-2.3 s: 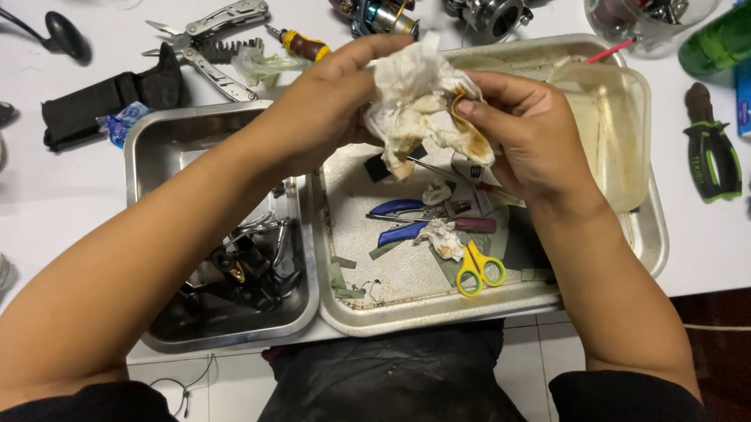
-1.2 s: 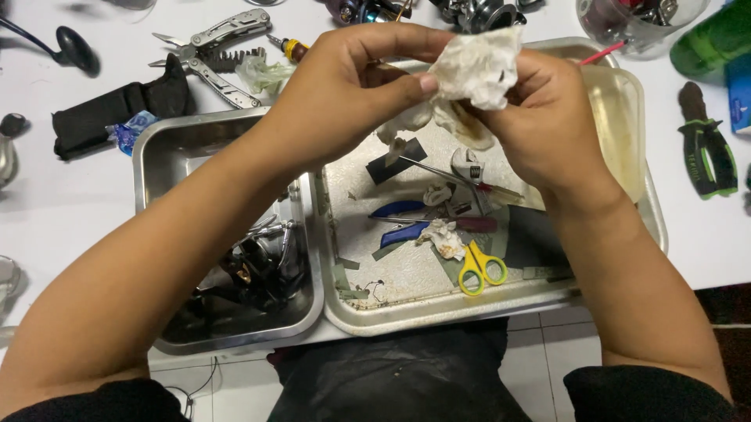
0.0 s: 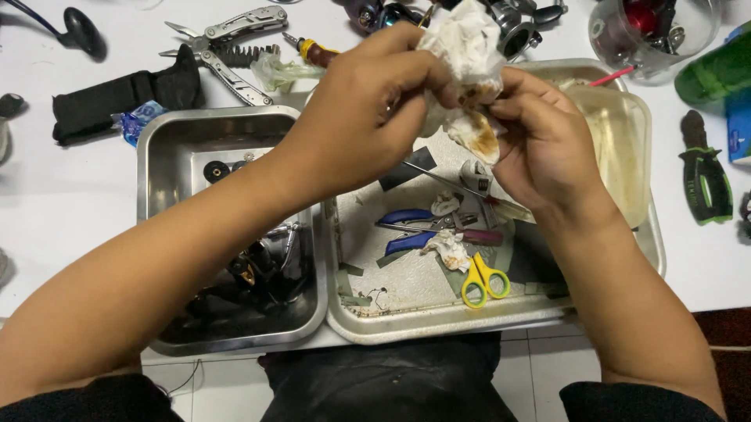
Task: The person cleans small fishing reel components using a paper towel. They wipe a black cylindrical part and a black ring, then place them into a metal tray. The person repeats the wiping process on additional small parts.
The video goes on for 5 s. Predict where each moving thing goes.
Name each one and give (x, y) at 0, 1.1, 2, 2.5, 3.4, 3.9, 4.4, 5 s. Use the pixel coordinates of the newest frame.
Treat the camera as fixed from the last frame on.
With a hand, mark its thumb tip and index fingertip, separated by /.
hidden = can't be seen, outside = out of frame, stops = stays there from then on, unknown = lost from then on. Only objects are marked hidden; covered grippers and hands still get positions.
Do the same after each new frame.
stained white paper towel: (467, 76) (456, 100) (467, 111) (464, 110) (462, 138) (476, 153) (447, 150) (442, 157)
small flat metal clip: hidden hidden (461, 117) (461, 117) (460, 95) (463, 98) (465, 102) hidden
left hand: (417, 95)/(446, 104) (465, 137)/(462, 100) (460, 137)/(470, 103) (460, 126)/(462, 111) (468, 115)/(450, 96) (495, 109)/(491, 86) (441, 99)/(445, 93) (446, 114)/(457, 88)
right hand: (497, 112)/(475, 75) (470, 116)/(479, 94) (478, 110)/(495, 81) (486, 109)/(493, 73) (499, 91)/(479, 80) (509, 84)/(503, 89) (467, 106)/(458, 98) (459, 110)/(464, 102)

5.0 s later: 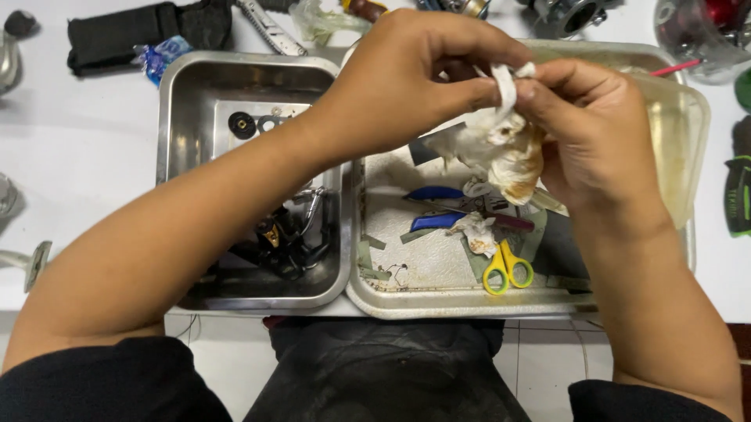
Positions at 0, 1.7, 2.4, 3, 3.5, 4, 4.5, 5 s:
stained white paper towel: (499, 138) (444, 235) (441, 240) stops
tiny toothed metal gear: (276, 111) (276, 111) (276, 111) (276, 111) (276, 111) (298, 154) (301, 154) (396, 132)
left hand: (509, 90)/(529, 61) (199, 100)/(215, 83) (222, 142)/(219, 149) (250, 180)/(228, 164) (249, 193)/(236, 178) (240, 192)/(227, 179) (252, 146)/(235, 129) (374, 130)/(394, 113)
right hand: (517, 88)/(523, 80) (457, 184)/(449, 179) (550, 128)/(543, 121) (294, 192)/(270, 183) (301, 144)/(291, 137) (318, 155)/(314, 154) (299, 155)/(304, 148) (399, 130)/(400, 132)

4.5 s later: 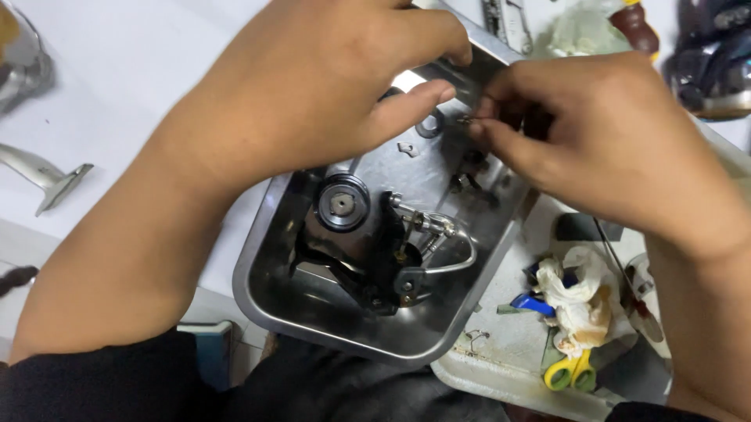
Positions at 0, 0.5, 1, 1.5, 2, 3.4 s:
stained white paper towel: (581, 299) (581, 299) (581, 299) (565, 235) (648, 229) (702, 231)
tiny toothed metal gear: (465, 120) outside outside (742, 247) outside hidden
left hand: (446, 97)/(442, 64) (684, 193)/(709, 175) (658, 205)/(682, 201) (647, 204)/(658, 196) (653, 178)/(662, 182) (710, 193)/(697, 211)
right hand: (483, 132)/(495, 125) (659, 181)/(658, 184) (654, 243)/(645, 235) (584, 254)/(579, 246) (644, 229)/(665, 202) (730, 199)/outside

